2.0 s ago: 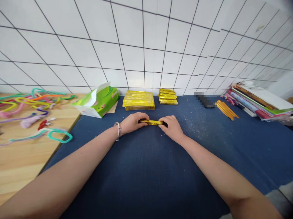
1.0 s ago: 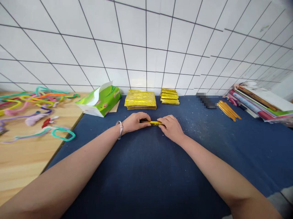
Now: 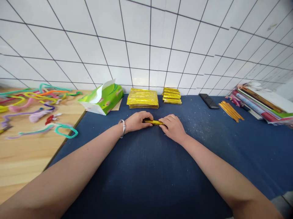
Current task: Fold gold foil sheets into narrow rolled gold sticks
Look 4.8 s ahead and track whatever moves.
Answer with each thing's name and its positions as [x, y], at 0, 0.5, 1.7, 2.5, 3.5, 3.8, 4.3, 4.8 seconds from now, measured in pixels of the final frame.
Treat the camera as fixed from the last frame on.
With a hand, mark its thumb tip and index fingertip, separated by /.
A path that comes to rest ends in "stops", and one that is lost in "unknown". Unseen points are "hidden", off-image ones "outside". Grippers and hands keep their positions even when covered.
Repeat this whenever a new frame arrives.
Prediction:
left hand: [152, 125]/[153, 121] [151, 123]/[153, 120] [147, 122]/[145, 119] [147, 121]/[147, 119] [147, 124]/[147, 121] [148, 124]/[149, 120] stops
right hand: [162, 125]/[159, 121] [163, 125]/[161, 121] [165, 125]/[163, 123] [165, 124]/[163, 122] [163, 128]/[163, 127] [163, 128]/[161, 125] stops

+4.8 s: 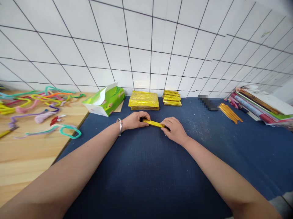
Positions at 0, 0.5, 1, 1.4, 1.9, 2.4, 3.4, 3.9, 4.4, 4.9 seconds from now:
narrow folded gold foil stick: [154, 123] [154, 123] [155, 123] [156, 124] [156, 122] [163, 121] [156, 117] [156, 120] [154, 122] [156, 123]
left hand: [148, 125]/[150, 121] [150, 124]/[150, 119] [150, 124]/[151, 120] [149, 125]/[151, 121] [150, 124]/[151, 118] [162, 125]/[161, 117] [154, 116]/[153, 110] [154, 123]/[156, 119] [155, 125]/[158, 122] [160, 126]/[162, 124]
right hand: [163, 128]/[161, 126] [163, 128]/[161, 125] [163, 126]/[162, 124] [162, 129]/[161, 125] [163, 128]/[162, 124] [167, 125]/[164, 121] [168, 124]/[165, 117] [167, 124]/[166, 115] [166, 127]/[162, 119] [166, 126]/[161, 121]

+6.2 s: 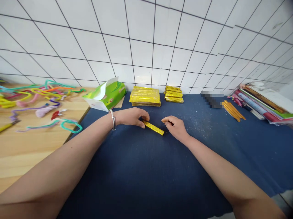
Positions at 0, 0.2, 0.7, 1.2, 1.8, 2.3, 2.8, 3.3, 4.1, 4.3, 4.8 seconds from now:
narrow folded gold foil stick: [153, 127] [154, 128] [156, 121] [161, 121] [173, 99] stops
gold foil sheet with brown paper back: [145, 94] [145, 94] [145, 94] [145, 94] [145, 94] [143, 94] [142, 93] [149, 100] [146, 119] [145, 122] [141, 126]
left hand: [145, 126]/[149, 122] [145, 127]/[147, 124] [151, 122]/[150, 119] [156, 124]/[153, 119] [130, 93]/[129, 92] [119, 92]/[119, 92] [121, 94]/[120, 94] [127, 89]/[125, 83] [135, 119]/[129, 113] [136, 126]/[134, 118] [125, 138]/[140, 133]
right hand: [169, 122]/[163, 122] [167, 123]/[162, 122] [164, 122]/[163, 117] [165, 125]/[160, 119] [171, 101]/[170, 95] [146, 101]/[147, 97] [148, 94]/[149, 96] [161, 92]/[160, 96] [165, 133]/[163, 118] [157, 134]/[153, 128] [157, 129]/[155, 130]

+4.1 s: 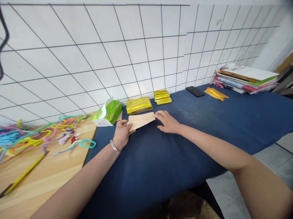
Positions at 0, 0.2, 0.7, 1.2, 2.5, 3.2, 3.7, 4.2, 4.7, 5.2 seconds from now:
gold foil sheet with brown paper back: [141, 120] [141, 123] [138, 126] [139, 128] [142, 128] [153, 117] [153, 119] [153, 120] [153, 116] [154, 117]
left hand: [133, 123]/[127, 121] [135, 128]/[132, 123] [129, 138]/[139, 131] [132, 132]/[133, 135] [132, 130]/[130, 129] [144, 117]/[142, 118] [144, 118]/[141, 117] [147, 119]/[147, 117] [147, 119]/[146, 116] [145, 117]/[146, 115]
right hand: [159, 126]/[153, 116] [153, 129]/[149, 126] [152, 125]/[151, 127] [149, 125]/[150, 125] [152, 126]/[153, 126] [163, 117]/[164, 118] [164, 118]/[164, 118] [163, 118]/[163, 118] [165, 115]/[165, 110] [164, 115]/[165, 114]

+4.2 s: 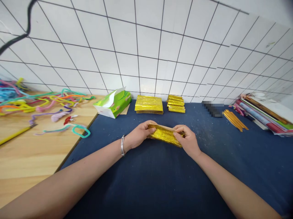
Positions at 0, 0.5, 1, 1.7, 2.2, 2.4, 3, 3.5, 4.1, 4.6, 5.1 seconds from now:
gold foil sheet with brown paper back: [165, 134] [166, 129] [166, 130] [165, 133] [164, 133] [163, 133] [151, 134] [149, 132] [149, 132] [147, 132] [147, 135]
left hand: [157, 129]/[157, 126] [157, 129]/[157, 124] [155, 126]/[157, 123] [155, 126]/[156, 124] [153, 124]/[153, 129] [153, 126]/[152, 130] [143, 127]/[136, 132] [140, 127]/[138, 125] [149, 146]/[152, 136] [152, 152]/[147, 143] [143, 160]/[145, 140]
right hand: [176, 133]/[176, 133] [178, 130]/[180, 124] [178, 130]/[178, 128] [177, 131]/[180, 135] [177, 130]/[180, 136] [177, 130]/[180, 137] [163, 131]/[168, 135] [159, 128]/[164, 130] [160, 128]/[164, 129] [148, 143]/[146, 135] [149, 156]/[150, 139]

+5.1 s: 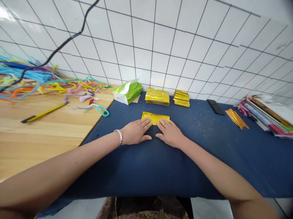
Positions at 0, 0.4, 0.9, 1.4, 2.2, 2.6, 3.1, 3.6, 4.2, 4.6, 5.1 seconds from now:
left hand: [151, 137]/[153, 124] [148, 136]/[150, 124] [146, 128]/[145, 125] [152, 117]/[152, 117] [151, 118]/[155, 113] [154, 120]/[161, 114] [154, 120]/[157, 113] stops
right hand: [156, 135]/[157, 123] [159, 135]/[160, 124] [162, 133]/[164, 127] [157, 120]/[154, 115] unknown

